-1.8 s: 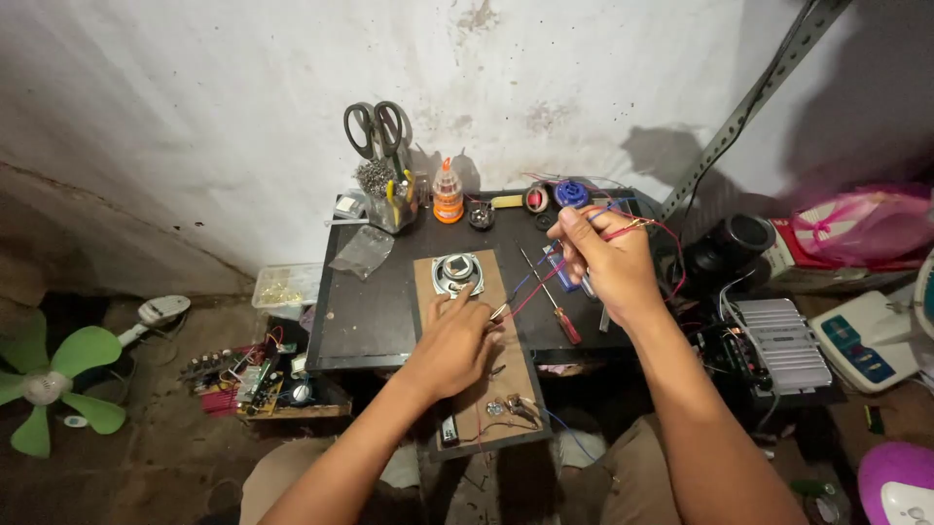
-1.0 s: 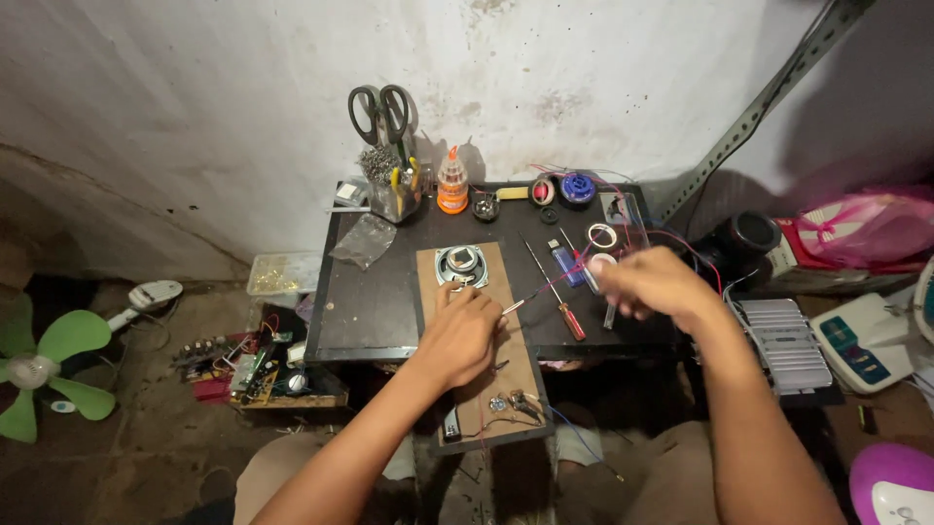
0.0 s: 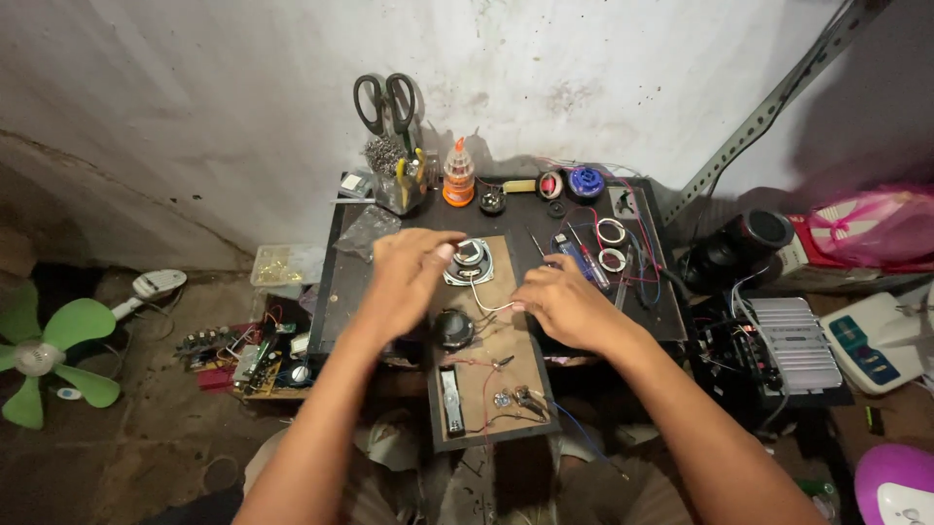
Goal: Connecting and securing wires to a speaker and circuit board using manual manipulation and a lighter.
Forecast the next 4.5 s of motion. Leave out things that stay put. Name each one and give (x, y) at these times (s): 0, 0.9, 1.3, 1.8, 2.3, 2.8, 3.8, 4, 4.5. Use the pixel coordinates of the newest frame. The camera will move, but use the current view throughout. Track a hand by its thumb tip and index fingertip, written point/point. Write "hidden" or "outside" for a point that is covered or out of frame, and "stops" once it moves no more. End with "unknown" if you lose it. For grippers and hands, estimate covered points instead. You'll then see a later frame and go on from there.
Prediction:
left hand: (446, 250)/(463, 244) (497, 321)/(494, 318) (497, 322)/(488, 325) (456, 264)/(464, 263) (488, 310)/(490, 306) (495, 320)/(495, 323) (437, 261)/(439, 260) (472, 298)/(475, 292) (497, 321)/(493, 322)

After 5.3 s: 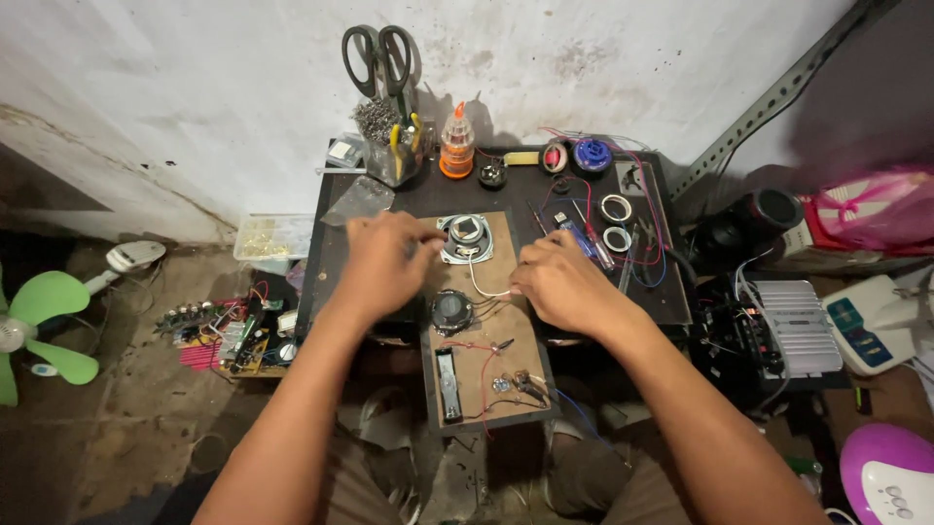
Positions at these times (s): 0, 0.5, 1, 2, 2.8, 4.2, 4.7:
white speaker wire: (480, 292) (506, 293) (505, 296) (497, 297) (499, 298) (476, 290) (497, 295)
left hand: (437, 247)/(442, 243) (503, 305)/(503, 298) (502, 307)/(502, 299) (491, 284)/(494, 284) (499, 303)/(496, 298) (412, 219)/(418, 212) (486, 291)/(485, 286)

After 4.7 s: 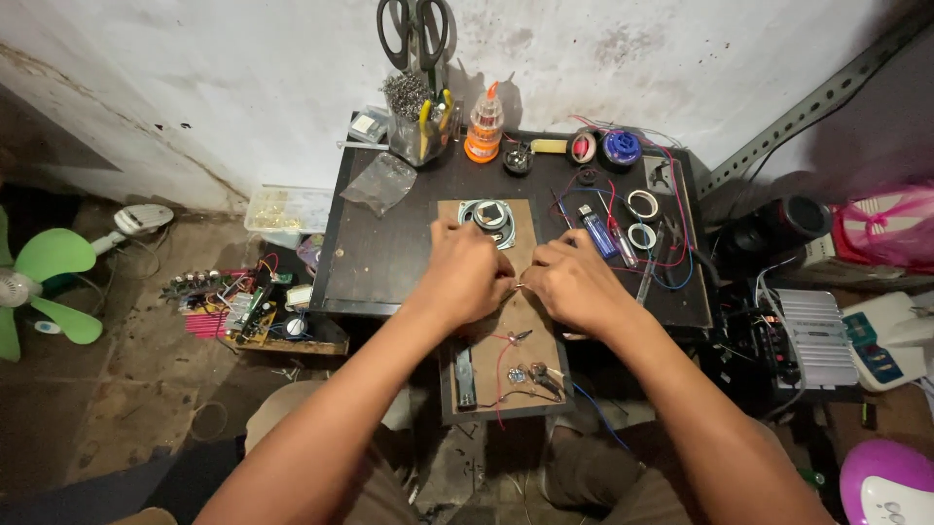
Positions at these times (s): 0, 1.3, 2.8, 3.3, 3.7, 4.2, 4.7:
white speaker wire: (515, 286) (516, 278) (514, 273) (515, 272) (515, 271) stops
right hand: (522, 281)/(540, 289) (527, 275)/(536, 274) (534, 272)/(538, 272) (534, 270)/(531, 269) (534, 259)/(535, 270) (540, 252)/(538, 262) (532, 252)/(539, 268)

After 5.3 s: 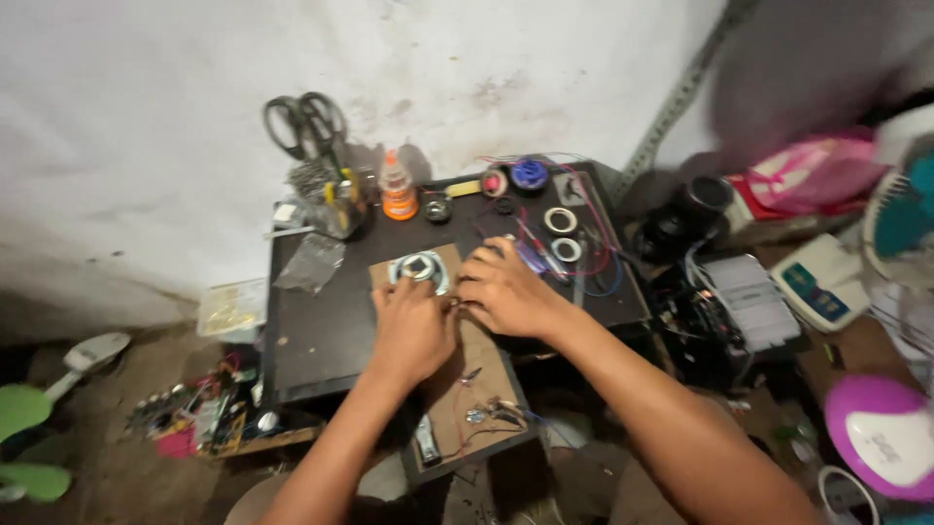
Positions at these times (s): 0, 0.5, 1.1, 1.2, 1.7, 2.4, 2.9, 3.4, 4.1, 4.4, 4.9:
white speaker wire: (452, 295) (457, 286) (434, 279) (432, 279) (431, 276) (437, 278) (437, 274) (437, 269) (444, 288) stops
left hand: (454, 313)/(449, 311) (447, 310)/(442, 310) (421, 302)/(416, 293) (422, 297)/(415, 295) (417, 299)/(409, 297) (423, 303)/(417, 301) (429, 303)/(423, 298) (429, 303)/(429, 306) (432, 313)/(434, 319) stops
right hand: (465, 306)/(466, 302) (594, 223)/(592, 211) (813, 452)/(812, 452) (822, 485)/(815, 486) outside (798, 504)/(818, 514) (883, 453)/(897, 456) (834, 387)/(835, 332) (493, 305)/(484, 288) (475, 306)/(471, 299) (475, 314)/(471, 311)

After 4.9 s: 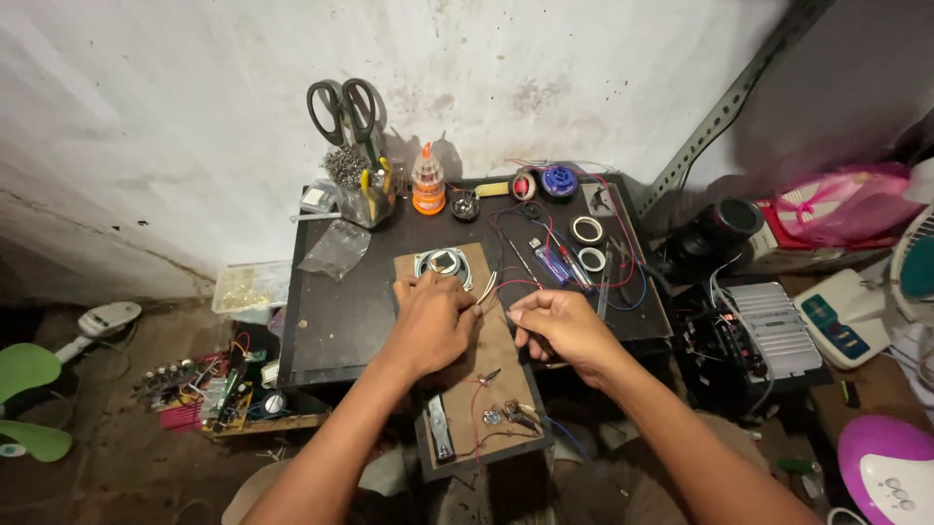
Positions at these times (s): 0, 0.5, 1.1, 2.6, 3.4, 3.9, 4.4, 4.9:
small black heat-shrink tube: hidden (488, 308) (491, 319) (478, 301) (471, 298) (472, 298) (475, 301) (485, 306)
right hand: (517, 317)/(511, 314) (504, 317)/(500, 314) (512, 333)/(502, 322) (491, 311)/(489, 305) (484, 301)/(484, 297) (483, 300)/(482, 298) (486, 297)/(483, 297) (500, 317)/(496, 303)

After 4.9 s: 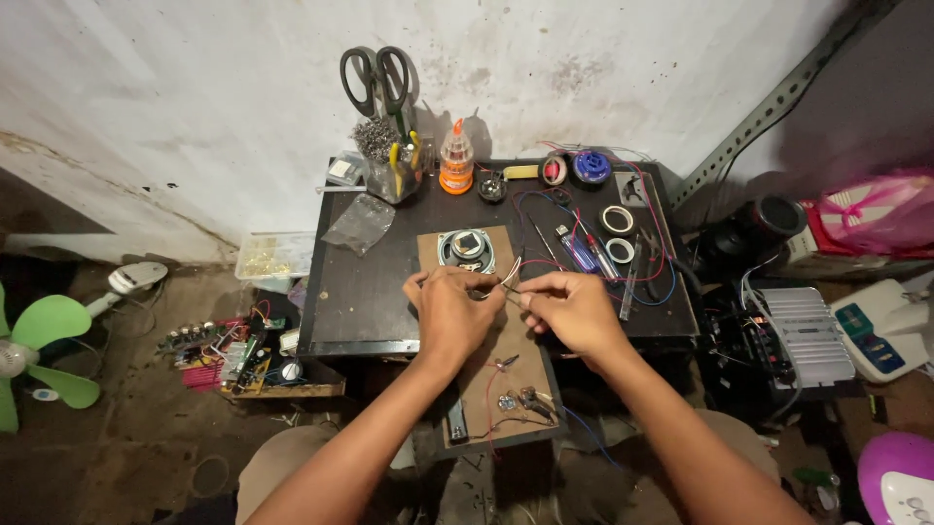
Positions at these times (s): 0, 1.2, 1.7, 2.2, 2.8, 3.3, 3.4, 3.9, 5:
white speaker wire: (512, 271) (517, 270) (517, 271) (514, 269) hidden hidden hidden (509, 279) (483, 290)
left hand: (501, 288)/(495, 282) (502, 289)/(498, 284) (503, 289)/(498, 283) (501, 289)/(501, 283) (500, 288)/(495, 278) (496, 287)/(497, 277) (496, 287)/(497, 277) (495, 286)/(498, 278) (455, 259)/(469, 248)
right hand: (524, 301)/(521, 287) (513, 290)/(508, 283) (513, 291)/(509, 288) (512, 290)/(510, 294) (510, 279)/(504, 273) (513, 280)/(501, 274) (514, 280)/(502, 276) (521, 268)/(513, 269) (527, 260)/(520, 256)

